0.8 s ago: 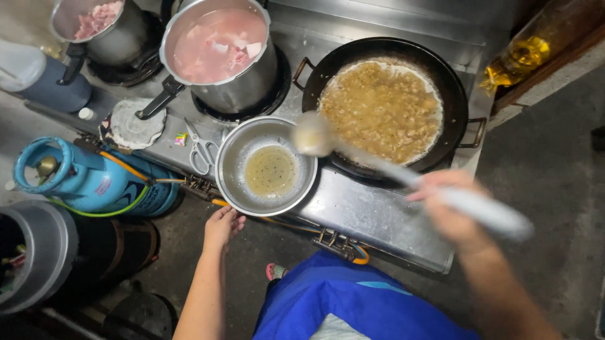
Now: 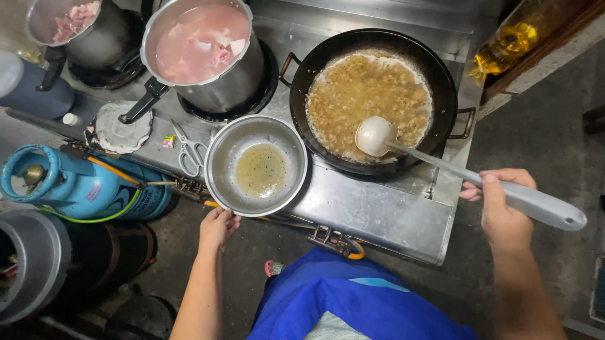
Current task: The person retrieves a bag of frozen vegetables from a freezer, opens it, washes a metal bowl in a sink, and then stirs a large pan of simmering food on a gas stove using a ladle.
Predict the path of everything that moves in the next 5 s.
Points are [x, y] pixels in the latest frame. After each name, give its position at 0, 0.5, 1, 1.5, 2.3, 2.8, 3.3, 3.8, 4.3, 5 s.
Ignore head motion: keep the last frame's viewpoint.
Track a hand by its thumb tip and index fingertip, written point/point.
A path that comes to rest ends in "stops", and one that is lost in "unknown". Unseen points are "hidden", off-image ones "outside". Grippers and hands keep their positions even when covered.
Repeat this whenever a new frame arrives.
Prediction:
long gray ladle: [461, 173] [449, 162] [382, 173] [415, 147] [413, 150] [393, 165] [438, 144] [436, 142] [441, 150] [432, 156]
left hand: [229, 209]/[233, 207] [228, 211]/[230, 206] [232, 211]/[232, 208] [231, 212]/[233, 207] [229, 217]/[226, 212] [234, 213]/[231, 209] [230, 215]/[228, 209] [227, 219]/[224, 213] [228, 221]/[225, 215] [229, 224]/[225, 218]
right hand: [491, 174]/[493, 175] [476, 165]/[478, 165] [410, 182]/[408, 179] [438, 147]/[440, 149] [436, 149]/[438, 150] [416, 172]/[412, 169] [462, 143]/[467, 147] [459, 141]/[462, 145] [465, 150]/[469, 153] [458, 157]/[462, 157]

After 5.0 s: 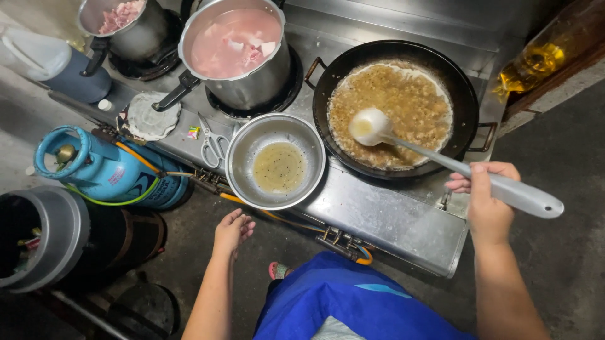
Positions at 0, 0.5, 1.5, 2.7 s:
long gray ladle: [450, 163] [418, 174] [502, 152] [472, 172]
right hand: [477, 166]/[481, 167] [445, 184]/[442, 181] [524, 156]/[527, 160] [496, 185]/[496, 185]

